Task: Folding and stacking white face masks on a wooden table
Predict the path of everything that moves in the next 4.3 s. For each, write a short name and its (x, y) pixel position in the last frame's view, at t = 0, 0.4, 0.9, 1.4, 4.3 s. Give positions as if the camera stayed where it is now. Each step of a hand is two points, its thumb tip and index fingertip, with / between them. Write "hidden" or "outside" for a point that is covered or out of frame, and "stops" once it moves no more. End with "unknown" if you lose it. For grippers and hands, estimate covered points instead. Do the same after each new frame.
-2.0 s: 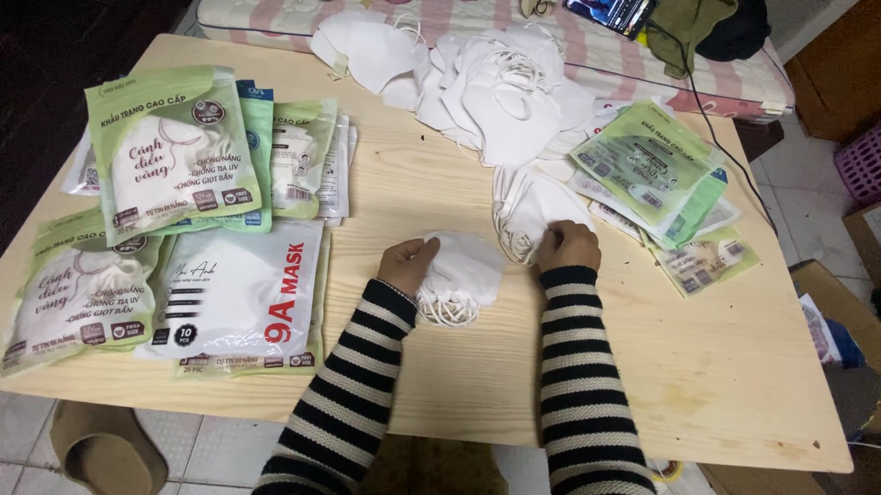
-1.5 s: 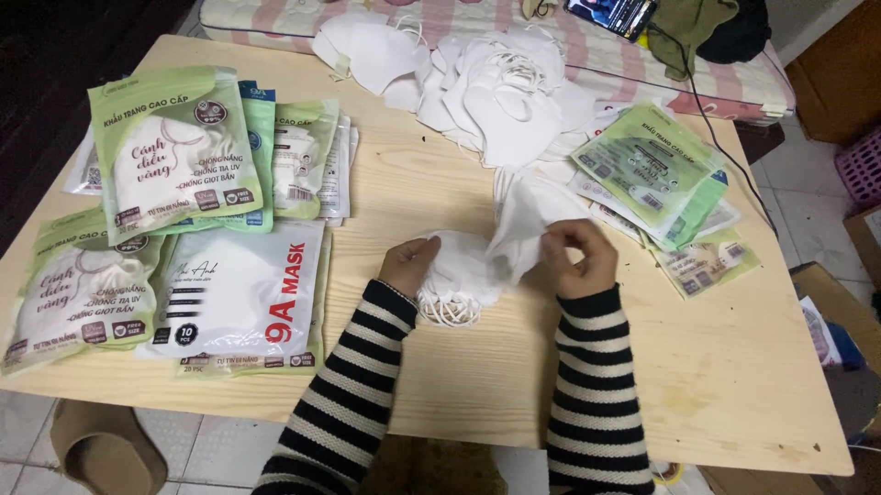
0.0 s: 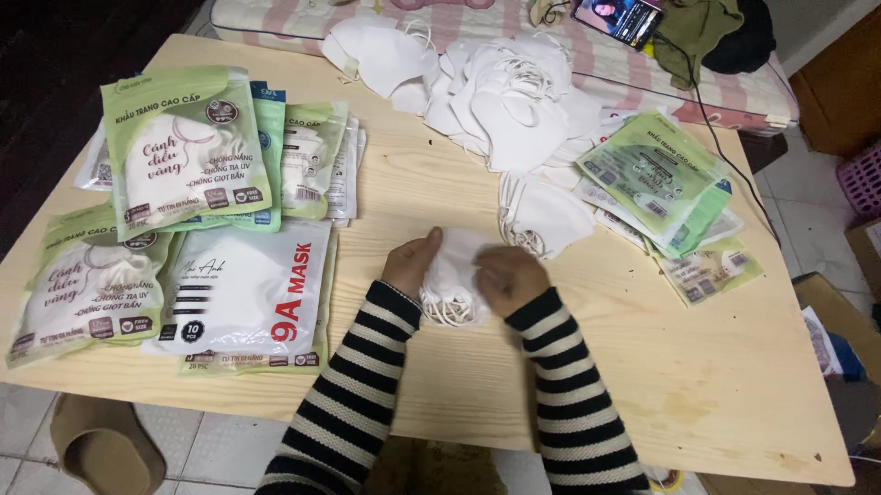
stack of white face masks: (453, 282) (448, 255) (458, 255) (462, 252) (460, 237)
left hand: (443, 237)/(442, 245) (429, 234)/(420, 230) (411, 216)/(431, 216) (394, 221)/(406, 200) unknown
right hand: (477, 278)/(475, 262) (503, 279)/(492, 228) (479, 271)/(482, 246) (461, 285)/(471, 252) (459, 241)/(456, 217)

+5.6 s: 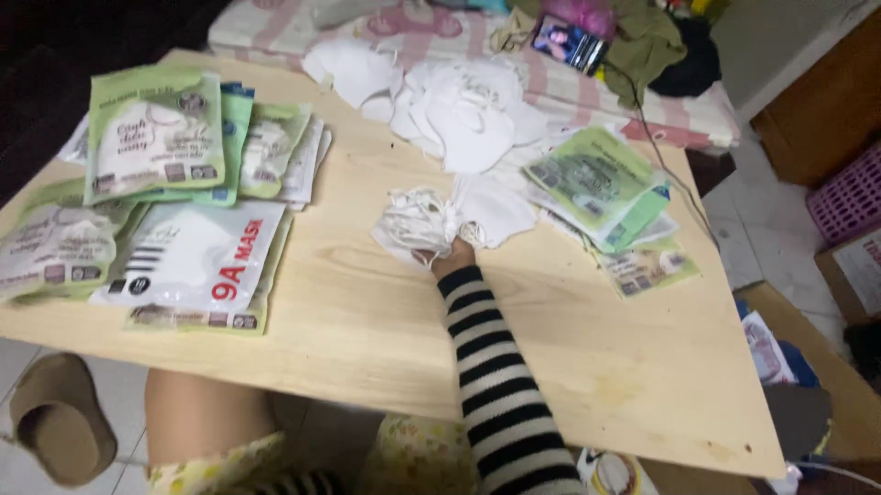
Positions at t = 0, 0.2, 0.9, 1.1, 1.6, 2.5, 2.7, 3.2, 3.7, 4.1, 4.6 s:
stack of white face masks: (416, 226) (417, 224) (433, 219) (404, 235) (414, 258) (393, 252) (391, 258) (391, 258) (390, 263) stops
right hand: (411, 246)/(422, 227) (432, 230)/(428, 215) (451, 225)/(445, 209) (434, 238)/(418, 220) (434, 258)/(449, 225) (399, 259)/(404, 235) (408, 252)/(411, 233) (411, 248)/(418, 216) (411, 250)/(416, 221) (400, 256)/(398, 239) (412, 245)/(405, 235)

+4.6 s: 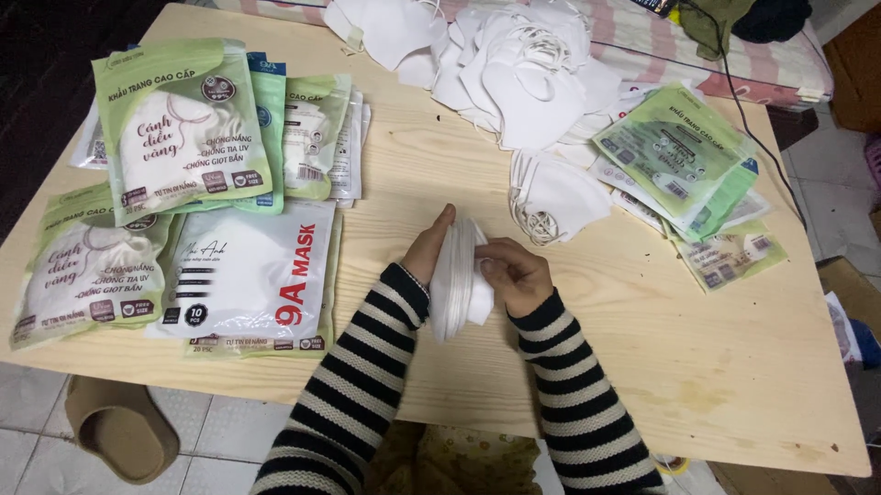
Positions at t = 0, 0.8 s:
left hand: (454, 203)/(452, 209) (467, 202)/(467, 219)

